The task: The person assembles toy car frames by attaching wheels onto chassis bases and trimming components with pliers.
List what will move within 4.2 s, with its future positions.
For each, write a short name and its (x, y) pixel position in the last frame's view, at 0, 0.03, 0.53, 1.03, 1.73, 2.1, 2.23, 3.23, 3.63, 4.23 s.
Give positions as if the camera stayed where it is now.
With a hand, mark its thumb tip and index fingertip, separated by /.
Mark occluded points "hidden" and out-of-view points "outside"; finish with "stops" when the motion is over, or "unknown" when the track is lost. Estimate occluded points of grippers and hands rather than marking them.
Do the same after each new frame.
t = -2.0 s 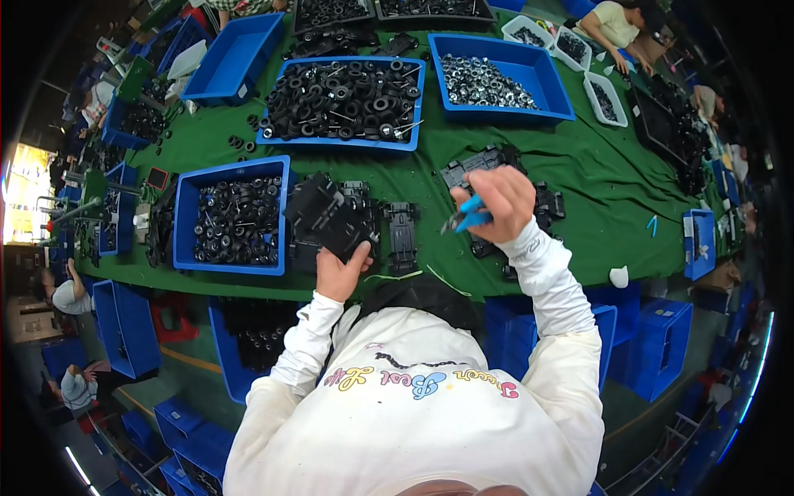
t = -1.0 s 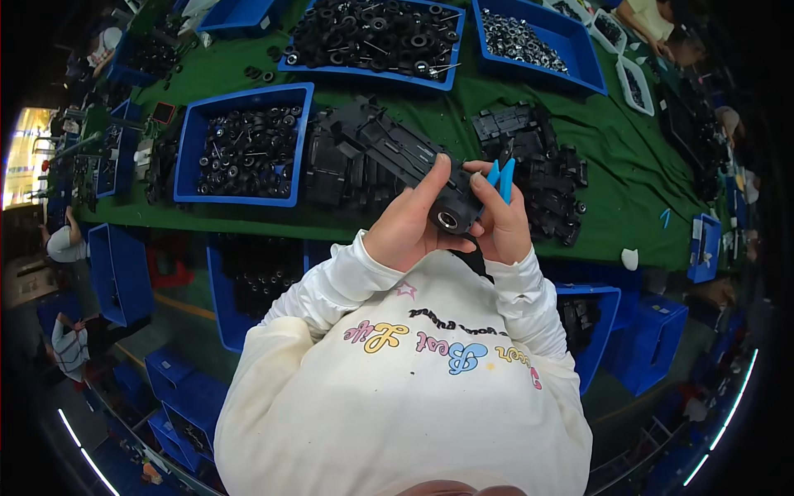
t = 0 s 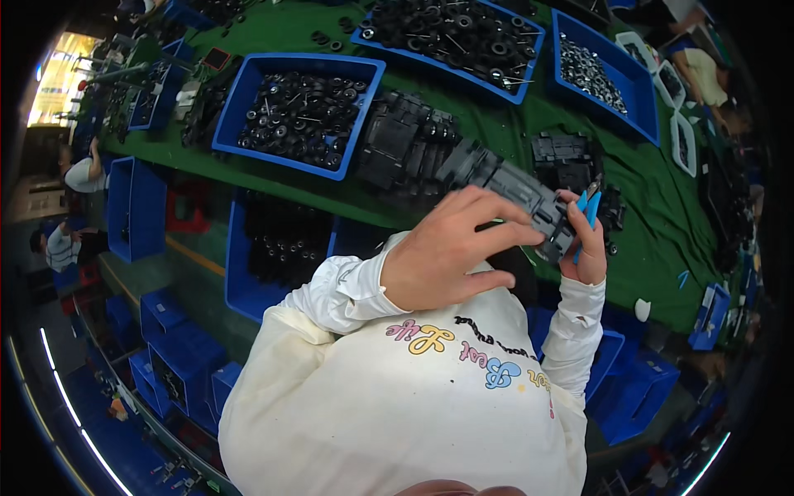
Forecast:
blue-handled cutting pliers: (587, 208) (579, 208) (551, 204) (558, 240) (622, 205) hidden hidden hidden (592, 238) (579, 213)
black toy car chassis: (509, 196) (499, 204) (401, 129) (387, 129) stops
black toy car chassis: hidden hidden hidden hidden hidden hidden hidden (594, 202) (599, 206) (569, 204)
left hand: (497, 265)/(533, 230) (492, 268)/(543, 231) (422, 159)/(390, 116) (400, 151)/(359, 109) (408, 150)/(367, 108) (391, 151)/(352, 121) (392, 146)/(354, 118) (404, 144)/(383, 114) (407, 153)/(388, 122) (554, 290)/(574, 228)
right hand: (572, 204)/(559, 189) (567, 207)/(555, 193) (559, 187)/(532, 190) (563, 225)/(547, 224) (608, 186)/(614, 213) (589, 173)/(600, 189) (593, 177)/(602, 190) (593, 210)/(588, 216) (596, 215)/(598, 220) (559, 220)/(568, 214)

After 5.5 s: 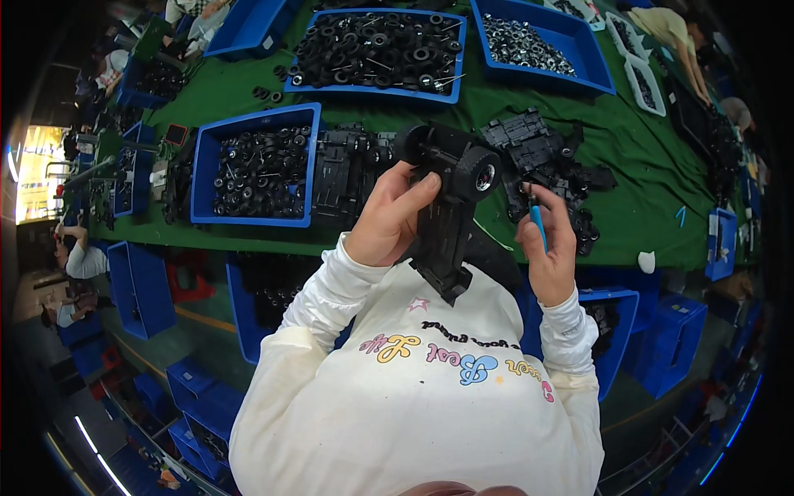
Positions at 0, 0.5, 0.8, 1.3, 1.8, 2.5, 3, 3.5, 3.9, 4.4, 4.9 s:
blue-handled cutting pliers: (536, 219) (530, 222) (540, 210) (535, 214) (525, 220) (504, 278) (492, 278) (491, 275) (487, 277) (485, 280) (514, 236)
black toy car chassis: (447, 213) (437, 228) (426, 241) (451, 201) (475, 218) (433, 258) (417, 256) (422, 256) (423, 259) (424, 262) (449, 257)
black rubber toy tire: (478, 174) (460, 162) (475, 186) (468, 131) (513, 176) (451, 265) (437, 264) (446, 265) (448, 269) (447, 272) (439, 266)
left hand: (429, 172)/(447, 162) (428, 177)/(442, 150) (454, 197)/(467, 173) (451, 152)/(453, 138) (479, 201)/(434, 145) (448, 308)/(441, 231) (439, 313)/(430, 228) (451, 307)/(438, 233) (454, 310)/(440, 240) (454, 317)/(440, 238) (443, 315)/(427, 232)
right hand: (527, 217)/(529, 198) (523, 233)/(536, 244) (534, 224)/(540, 235) (504, 211)/(514, 204) (486, 224)/(525, 235) (493, 299)/(516, 284) (488, 309)/(516, 285) (491, 303)/(519, 285) (476, 305)/(515, 255) (476, 302)/(518, 279) (514, 249)/(536, 257)

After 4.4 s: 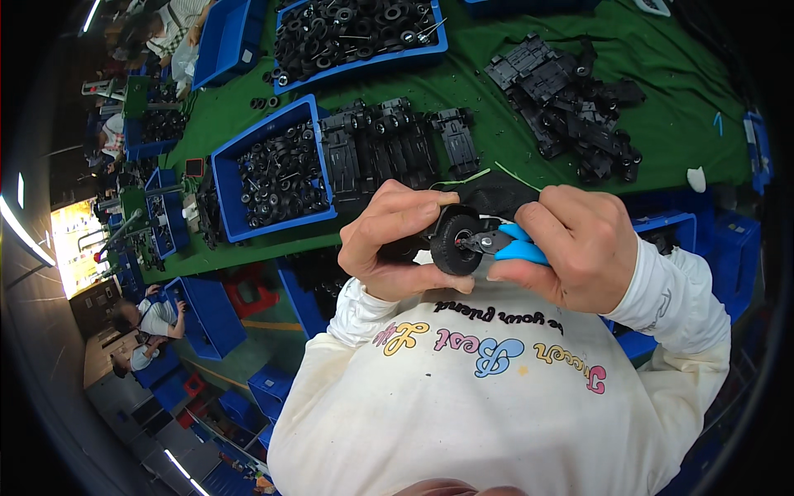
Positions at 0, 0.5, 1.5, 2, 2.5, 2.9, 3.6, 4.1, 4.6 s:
blue-handled cutting pliers: (506, 243) (530, 183) (543, 191) (670, 159) (618, 171) (633, 185) (652, 183) (650, 185) (650, 177)
black toy car chassis: (428, 238) (457, 226) (498, 215) (465, 138) (583, 148) (598, 151) (596, 174) (591, 178) (588, 178)
black rubber toy tire: (458, 243) (448, 238) (482, 172) (392, 143) (512, 163) (515, 186) (505, 215) (493, 218) (491, 229)
left hand: (480, 291)/(436, 208) (467, 290)/(421, 204) (490, 182)/(472, 137) (398, 136)/(394, 123) (519, 160)/(509, 140) (538, 185)/(495, 188) (515, 192)/(504, 219) (495, 197)/(486, 229) (490, 208)/(487, 240)
right hand: (501, 271)/(546, 235) (532, 200)/(564, 204) (513, 197)/(533, 195) (665, 140)/(661, 149) (596, 123)/(580, 97) (595, 141)/(588, 110) (603, 155)/(587, 118) (596, 158)/(574, 123) (592, 166)/(562, 128)

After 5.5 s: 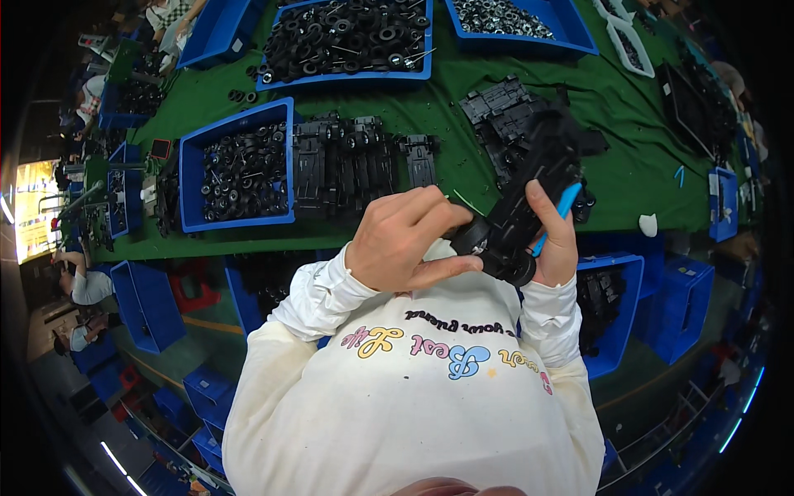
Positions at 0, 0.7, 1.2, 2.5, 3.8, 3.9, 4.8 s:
blue-handled cutting pliers: (564, 205) (551, 209) (567, 223) (581, 250) (555, 163) (566, 156) (576, 181)
black toy car chassis: (527, 198) (506, 207) (526, 201) (545, 200) (506, 161) (520, 153) (539, 167)
black rubber toy tire: (469, 236) (439, 251) (445, 231) (437, 215) (416, 210) (408, 211) (255, 86)
left hand: (477, 263)/(462, 222) (453, 265)/(424, 250) (466, 248)/(432, 217) (445, 205)/(432, 224) (429, 224)/(420, 192) (421, 223)/(410, 193) (272, 84)/(253, 73)
right hand: (535, 184)/(537, 166) (502, 199)/(500, 184) (526, 197)/(538, 177) (529, 213)/(555, 194) (523, 147)/(525, 139) (532, 141)/(532, 133) (549, 157)/(547, 152)

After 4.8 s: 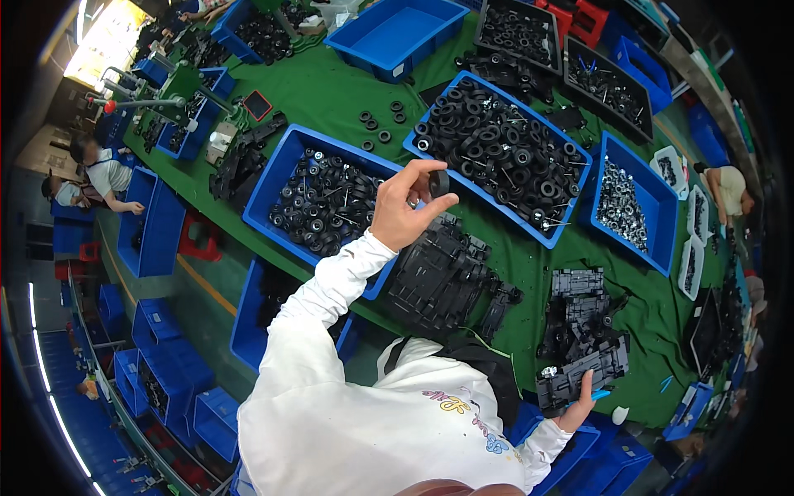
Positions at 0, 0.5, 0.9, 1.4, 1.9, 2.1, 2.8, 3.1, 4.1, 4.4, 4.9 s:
blue-handled cutting pliers: (599, 394) (599, 392) (594, 388) (597, 376) (590, 393) (577, 398) (559, 433) (552, 411) (558, 405) stops
black toy car chassis: (583, 372) (581, 371) (577, 369) (577, 356) (586, 361) (576, 348) (545, 410) (536, 410) (536, 417) stops
left hand: (456, 198)/(444, 168) (448, 180)/(428, 167) (482, 152)/(471, 136) (526, 190)/(530, 169) (543, 356)/(548, 331) (534, 336)/(541, 317) (536, 377)/(550, 354) (539, 389)/(556, 365) (541, 400)/(560, 378) (541, 401)/(559, 382) (540, 404)/(562, 387)
right hand: (595, 372)/(594, 362) (592, 368)/(593, 359) (584, 365)/(588, 357) (589, 351)/(593, 341) (609, 378)/(598, 359) (595, 391)/(584, 373) (556, 440)/(538, 441) (556, 420)/(555, 436) (561, 415)/(564, 427) (562, 411)/(562, 422) (557, 414)/(549, 416)

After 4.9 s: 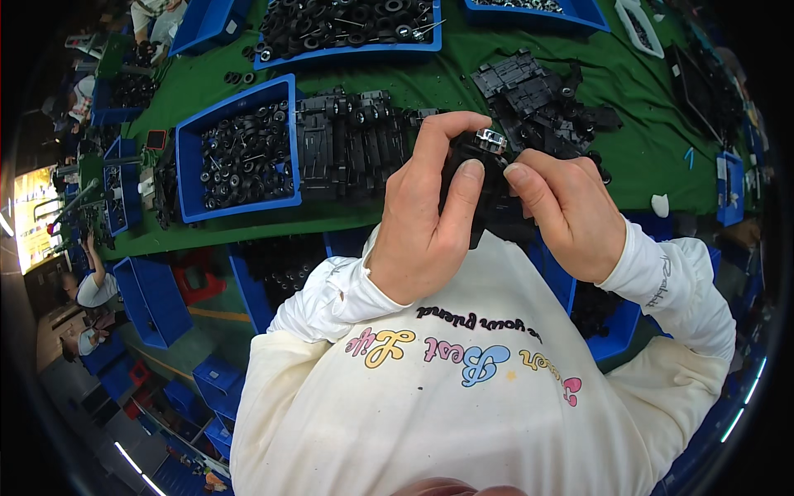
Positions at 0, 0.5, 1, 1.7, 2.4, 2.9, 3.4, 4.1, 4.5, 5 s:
blue-handled cutting pliers: (509, 165) (511, 169) (505, 168) (532, 111) (531, 101) (548, 114) (506, 178) (515, 188) stops
black toy car chassis: (489, 195) (489, 196) (487, 195) (476, 182) (485, 196) (472, 192) (471, 195) (474, 203) stops
left hand: (470, 168)/(482, 126) (475, 167)/(485, 129) (477, 168)/(489, 133) (472, 175)/(471, 111) (489, 189)/(476, 121) (461, 172)/(470, 116) (464, 175)/(470, 116) (476, 185)/(488, 129) (481, 184)/(492, 133) (478, 177)/(489, 130)
right hand: (513, 171)/(520, 191) (515, 177)/(516, 191) (510, 174)/(533, 204) (491, 132)/(507, 144) (493, 136)/(499, 132) (514, 134)/(514, 137) (518, 185)/(523, 201) (522, 181)/(525, 204) (523, 184)/(528, 211) (521, 186)/(520, 204)

